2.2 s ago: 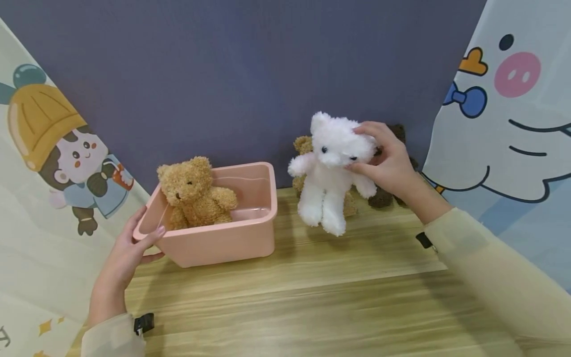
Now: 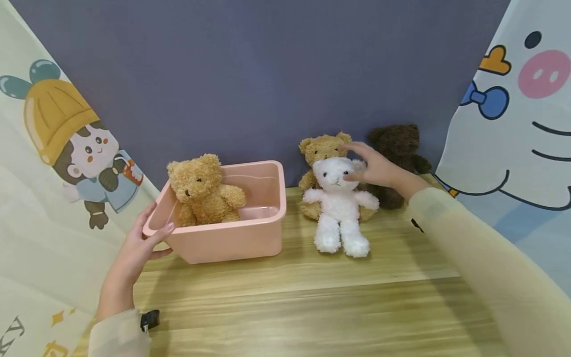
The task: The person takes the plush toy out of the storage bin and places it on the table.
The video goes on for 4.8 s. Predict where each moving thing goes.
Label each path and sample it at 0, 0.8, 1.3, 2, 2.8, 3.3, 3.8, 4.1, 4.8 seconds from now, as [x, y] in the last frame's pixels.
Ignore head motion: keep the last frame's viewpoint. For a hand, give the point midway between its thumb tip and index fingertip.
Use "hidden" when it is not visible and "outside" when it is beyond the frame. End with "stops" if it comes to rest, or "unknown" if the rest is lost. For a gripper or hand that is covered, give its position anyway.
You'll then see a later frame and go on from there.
tan teddy bear: [207, 201] [207, 201] [207, 201] [207, 201] [207, 201] [207, 201] [207, 201] [208, 203] [216, 211]
right hand: [344, 162] [349, 127] [336, 127] [296, 130] [242, 144] [203, 158] [181, 174] [181, 183] [210, 192]

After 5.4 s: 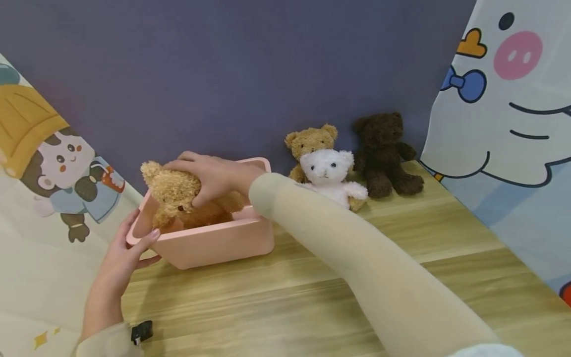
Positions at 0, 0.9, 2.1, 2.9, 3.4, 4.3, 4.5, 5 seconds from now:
tan teddy bear: [192, 202] [188, 187] [255, 166] [292, 165] [292, 164] [295, 164] [296, 165] [322, 159]
pink plastic storage bin: [209, 217] [209, 218] [209, 217] [210, 216] [203, 220] [195, 219] [187, 220] [187, 219]
left hand: [147, 221] [145, 222] [146, 220] [146, 220] [138, 225] [129, 224] [118, 226] [118, 226]
right hand: [177, 187] [195, 190] [306, 166] [357, 163] [356, 162] [356, 163] [357, 162] [382, 158]

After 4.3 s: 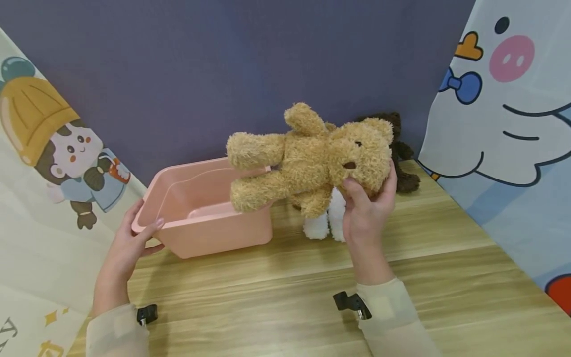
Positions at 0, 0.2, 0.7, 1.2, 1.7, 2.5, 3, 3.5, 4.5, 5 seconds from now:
tan teddy bear: [311, 162] [313, 162] [338, 158] [359, 160] [397, 158] [399, 173] [396, 183] [396, 188] [390, 185] [391, 183]
pink plastic storage bin: [211, 209] [203, 210] [204, 209] [204, 209] [204, 209] [205, 208] [205, 208] [205, 208] [205, 208] [200, 204]
left hand: [150, 210] [141, 210] [141, 210] [141, 211] [141, 210] [142, 209] [141, 209] [141, 210] [141, 210] [135, 206]
right hand: [370, 162] [371, 162] [395, 160] [415, 162] [456, 160] [420, 165] [411, 163] [409, 161] [393, 154] [397, 141]

